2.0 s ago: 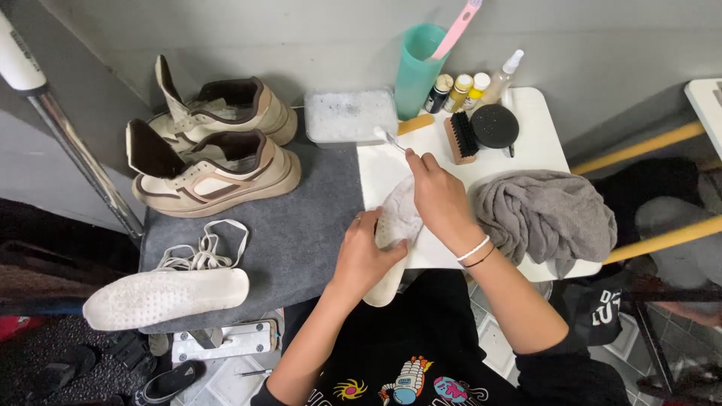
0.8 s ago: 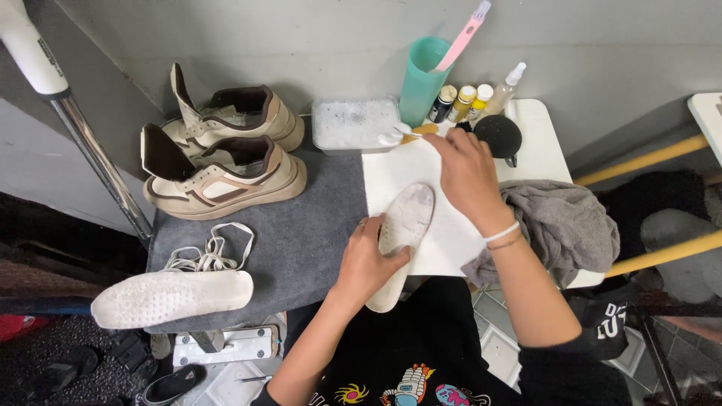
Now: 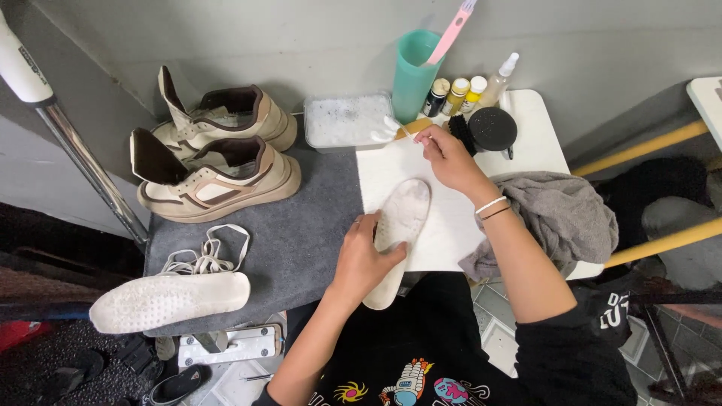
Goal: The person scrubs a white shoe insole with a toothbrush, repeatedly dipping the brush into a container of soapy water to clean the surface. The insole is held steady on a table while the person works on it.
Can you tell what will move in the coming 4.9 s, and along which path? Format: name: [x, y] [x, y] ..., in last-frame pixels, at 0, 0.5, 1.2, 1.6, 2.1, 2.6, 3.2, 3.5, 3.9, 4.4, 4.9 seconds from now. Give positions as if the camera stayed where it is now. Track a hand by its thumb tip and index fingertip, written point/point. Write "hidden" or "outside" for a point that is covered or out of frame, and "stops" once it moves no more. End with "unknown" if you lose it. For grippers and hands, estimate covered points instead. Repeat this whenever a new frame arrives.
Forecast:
white toothbrush: [408, 133] [423, 142] [419, 123] [423, 129] [420, 136] [390, 118] [401, 136] [444, 193] [446, 195] [448, 200] [445, 203]
left hand: [404, 245]/[378, 213] [404, 245]/[377, 214] [406, 242]/[380, 237] [421, 368]/[380, 394] [431, 375]/[390, 398] [423, 383]/[428, 372] [410, 274]/[375, 223] [412, 268]/[379, 222] [411, 261]/[379, 224] stops
right hand: [428, 141]/[418, 143] [446, 144]/[434, 149] [435, 129]/[430, 126] [439, 137]/[434, 131] [435, 145]/[430, 140] [402, 125]/[394, 119] [411, 140]/[399, 133] [452, 201]/[442, 193] [457, 209]/[443, 207] [461, 214]/[455, 215] [455, 215]/[446, 217]

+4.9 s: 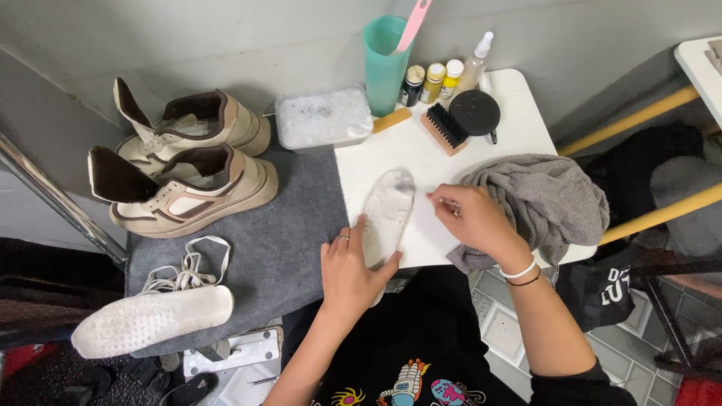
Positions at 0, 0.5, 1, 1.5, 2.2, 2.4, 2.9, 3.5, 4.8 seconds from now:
white toothbrush: [426, 194] [422, 188] [419, 187] [409, 187] [402, 200] [405, 206] [428, 195] [419, 216] [430, 194]
right hand: [437, 206]/[429, 209] [432, 202]/[428, 208] [428, 198]/[424, 205] [419, 200]/[415, 205] [413, 212]/[409, 220] [414, 218]/[408, 224] [438, 206]/[434, 215] [429, 229]/[428, 233] [443, 206]/[438, 211]

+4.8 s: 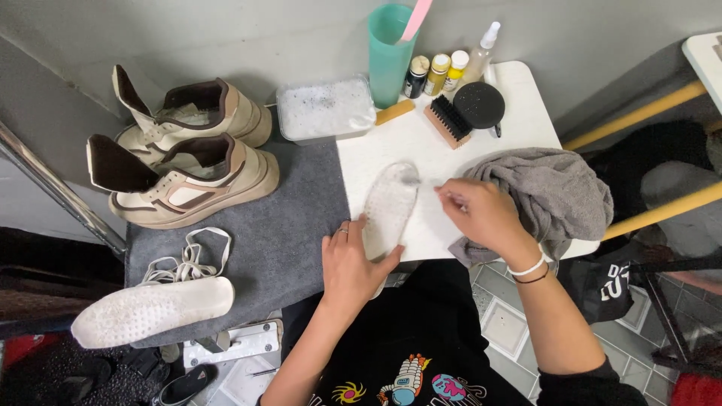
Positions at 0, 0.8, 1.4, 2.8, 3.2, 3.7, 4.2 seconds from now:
white toothbrush: [433, 187] [422, 184] [413, 187] [415, 182] [415, 181] [417, 197] [425, 181]
right hand: [446, 200]/[441, 205] [431, 196]/[425, 201] [420, 199]/[412, 201] [422, 194]/[416, 198] [422, 190]/[416, 196] [429, 207]/[421, 211] [430, 192]/[428, 197]

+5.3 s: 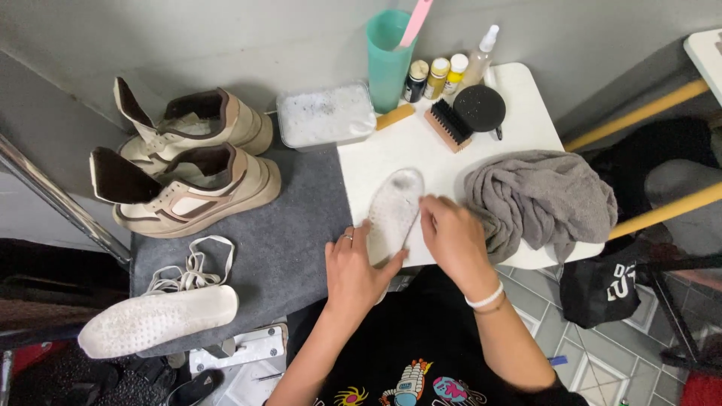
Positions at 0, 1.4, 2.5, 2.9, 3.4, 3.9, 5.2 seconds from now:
white toothbrush: [420, 197] [425, 193] [419, 200] [415, 208] [431, 208] [422, 200] [424, 197]
right hand: [424, 210]/[421, 220] [430, 205]/[425, 208] [424, 217]/[420, 217] [424, 223]/[419, 229] [441, 225]/[436, 232] [427, 215]/[424, 222] [430, 213]/[426, 214]

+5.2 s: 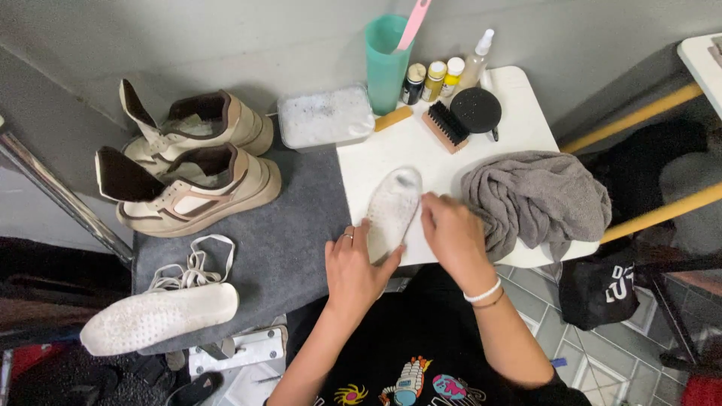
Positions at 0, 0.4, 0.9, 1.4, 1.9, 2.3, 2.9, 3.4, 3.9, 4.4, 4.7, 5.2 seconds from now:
white toothbrush: [421, 196] [413, 209] [419, 197] [407, 210] [414, 193] [412, 187] [391, 216] [409, 198] [410, 201] [418, 212] [420, 214] [425, 202]
right hand: [427, 212]/[422, 213] [419, 223]/[415, 227] [427, 209]/[423, 215] [412, 222]/[412, 228] [420, 206]/[416, 213] [415, 209]/[411, 214] [406, 226]/[402, 233] [417, 211]/[415, 218] [419, 211]/[416, 220] [423, 222]/[425, 232] [431, 225]/[430, 231] [434, 213]/[434, 217]

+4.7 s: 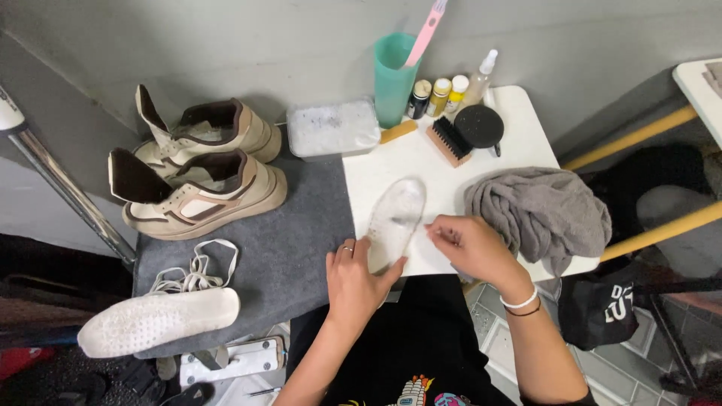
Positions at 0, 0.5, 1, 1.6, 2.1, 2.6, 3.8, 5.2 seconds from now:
white toothbrush: [424, 226] [429, 215] [431, 222] [422, 237] [429, 230] [422, 223] [415, 207] [415, 233]
right hand: [435, 238]/[433, 243] [438, 226]/[438, 229] [438, 234]/[441, 242] [432, 249]/[431, 256] [440, 245]/[439, 258] [431, 238]/[427, 246] [419, 218]/[417, 223] [423, 246]/[421, 257]

